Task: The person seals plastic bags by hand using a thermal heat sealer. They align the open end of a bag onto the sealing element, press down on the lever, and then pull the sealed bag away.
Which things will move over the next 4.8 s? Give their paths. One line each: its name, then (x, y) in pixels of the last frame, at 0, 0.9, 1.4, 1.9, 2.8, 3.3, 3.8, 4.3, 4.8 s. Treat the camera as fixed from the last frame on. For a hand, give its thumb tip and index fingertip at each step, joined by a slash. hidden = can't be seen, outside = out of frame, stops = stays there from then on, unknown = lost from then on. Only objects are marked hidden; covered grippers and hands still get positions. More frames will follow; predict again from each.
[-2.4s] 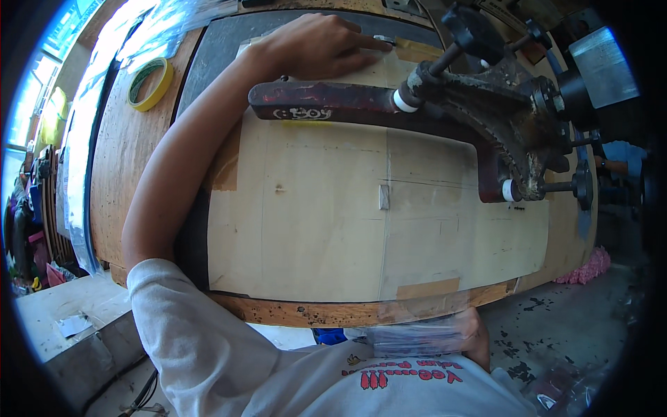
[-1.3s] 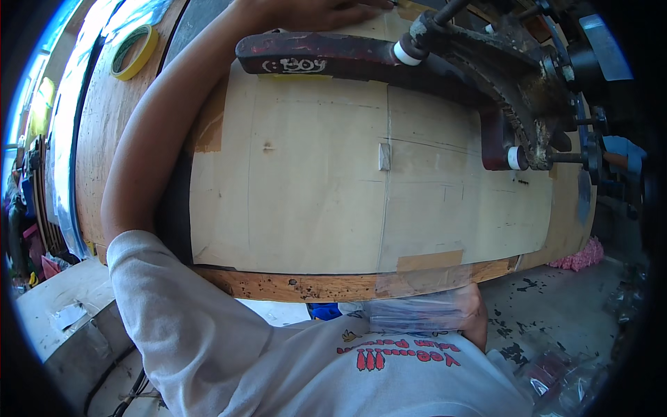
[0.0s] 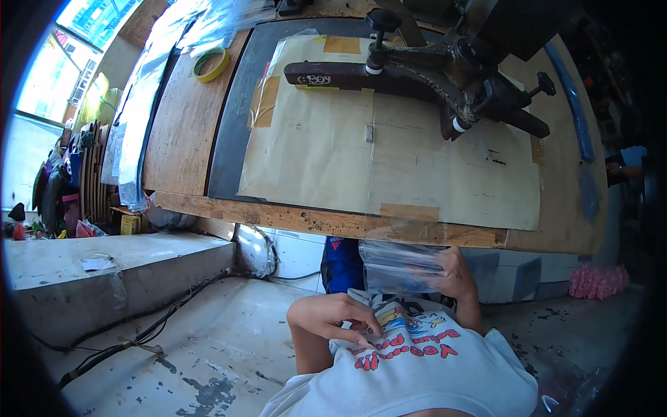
bundle of long clear plastic bags: (401, 261) (402, 261) (402, 262) (404, 260) (406, 259) (409, 259) (415, 281) (414, 330) (454, 327)
left hand: (364, 346)/(379, 336) (374, 333)/(384, 321) (374, 272)/(373, 268) (376, 259)/(366, 249) (371, 256)/(368, 244) (381, 218)/(373, 192) (391, 183)/(382, 149) (390, 174)/(363, 105) (363, 247)/(355, 220)
right hand: (416, 280)/(413, 262) (416, 278)/(411, 261) (416, 276)/(412, 259) (414, 276)/(411, 260) (416, 273)/(412, 256) (423, 274)/(419, 256) (442, 314)/(448, 300) (451, 352)/(457, 337) (499, 359)/(494, 341)

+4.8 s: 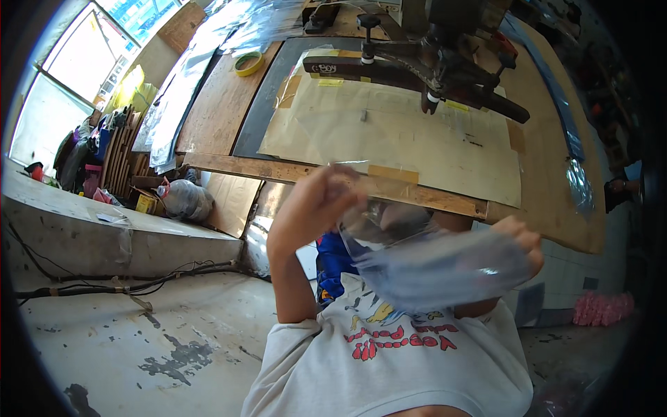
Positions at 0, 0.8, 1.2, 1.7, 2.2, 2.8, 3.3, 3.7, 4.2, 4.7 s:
bundle of long clear plastic bags: (432, 261) (469, 168) (468, 169) (458, 177) (363, 232) (351, 298) (367, 264) (370, 256) (353, 301) (389, 261)
left hand: (351, 188)/(347, 170) (393, 245)/(380, 229) (362, 247)/(360, 245) (328, 283)/(328, 281) (173, 160)/(169, 121) (381, 181)/(387, 158) (385, 172)/(371, 112) (383, 153)/(376, 117) (164, 298)/(138, 262) (371, 32)/(380, 0)
right hand: (484, 291)/(477, 278) (537, 147)/(539, 133) (529, 136)/(541, 125) (514, 140)/(531, 127) (392, 271)/(404, 263) (376, 336)/(376, 329) (396, 308)/(404, 301) (402, 303)/(407, 294) (362, 334)/(368, 327) (396, 310)/(398, 303)

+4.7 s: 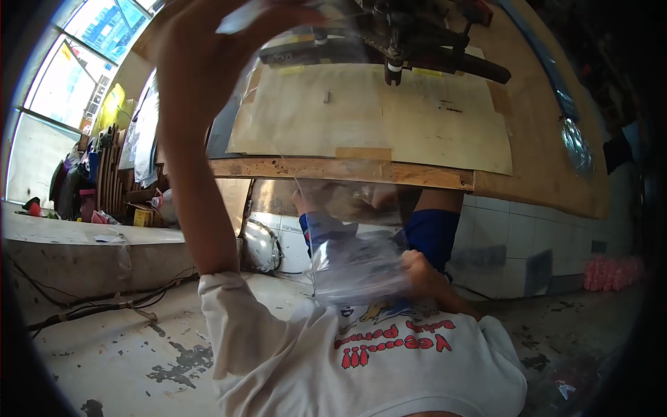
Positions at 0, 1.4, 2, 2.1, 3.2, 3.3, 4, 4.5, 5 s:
bundle of long clear plastic bags: (356, 250) (370, 202) (365, 209) (366, 207) (368, 203) (377, 214) (369, 202) (365, 206) (373, 205)
left hand: (284, 13)/outside (386, 123)/(370, 72) (380, 102)/(371, 76) (380, 103)/(370, 76) (361, 88)/(360, 82) (334, 60)/(334, 63) (330, 51)/(350, 39) (331, 53)/(351, 43) (328, 48)/(346, 37)
right hand: (386, 296)/(389, 288) (389, 221)/(377, 206) (378, 228)/(375, 218) (378, 226)/(377, 216) (383, 224)/(386, 212) (383, 224)/(386, 213) (400, 250)/(402, 226) (406, 258)/(412, 233) (411, 255)/(424, 232)

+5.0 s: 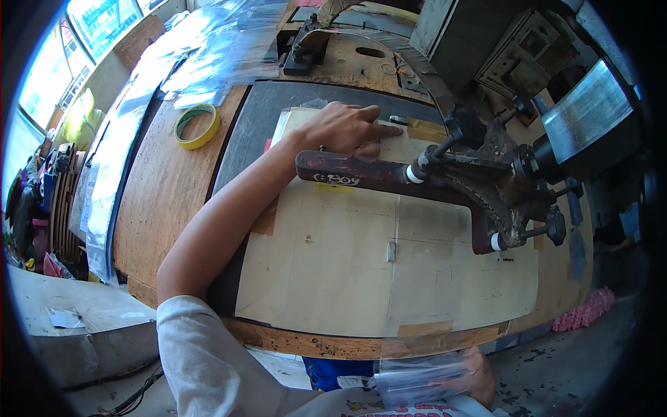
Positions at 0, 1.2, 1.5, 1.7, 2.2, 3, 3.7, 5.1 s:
left hand: (375, 141)/(396, 127) (376, 133)/(388, 117) (383, 143)/(392, 125) (387, 152)/(395, 127) (385, 145)/(389, 127) (368, 145)/(390, 130) (379, 139)/(392, 124) (379, 137)/(394, 124)
right hand: (434, 383)/(449, 364) (434, 390)/(441, 373) (429, 396)/(441, 377) (428, 395)/(443, 374) (429, 398)/(439, 376) (429, 391)/(434, 374) (426, 396)/(427, 380) (431, 389)/(427, 374)

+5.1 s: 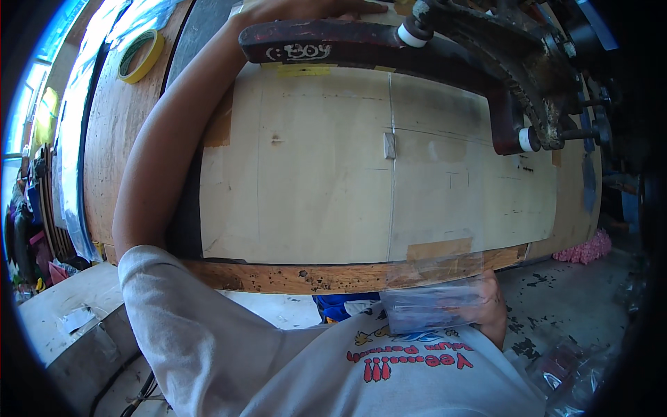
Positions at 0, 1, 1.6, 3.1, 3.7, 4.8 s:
left hand: (359, 14)/(378, 3) (363, 17)/(378, 4) (351, 24)/(378, 2) (352, 18)/(374, 2) (357, 15)/(368, 4) outside/(310, 0)
right hand: (445, 319)/(440, 302) (444, 310)/(440, 292) (446, 307)/(441, 291) (441, 304)/(440, 287) (430, 303)/(426, 283) (424, 303)/(426, 279)

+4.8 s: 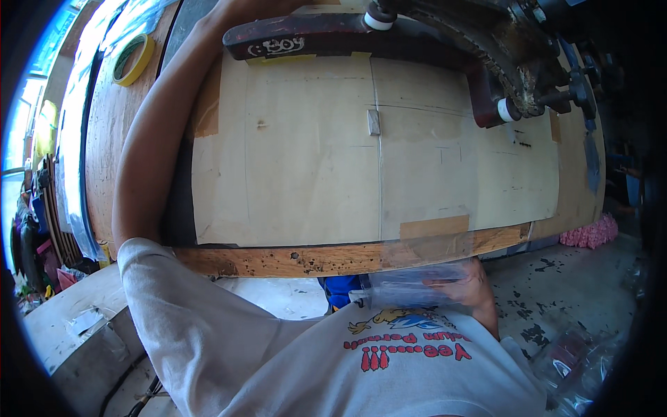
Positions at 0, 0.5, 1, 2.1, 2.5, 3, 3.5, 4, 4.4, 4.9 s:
bundle of long clear plastic bags: (420, 278) (419, 279) (420, 278) (421, 278) (419, 278) (420, 275) (426, 272) (414, 267) (410, 260) (439, 276)
left hand: outside outside outside outside outside outside outside outside (175, 27)/(173, 49) (402, 257)/(411, 242)
right hand: (426, 288)/(427, 263) (428, 289)/(427, 261) (434, 287)/(429, 256) (425, 288)/(427, 261) (428, 285)/(427, 259) (429, 282)/(431, 255) (434, 280)/(434, 257) (429, 285)/(419, 270) (426, 282)/(415, 271) (447, 287)/(454, 276)

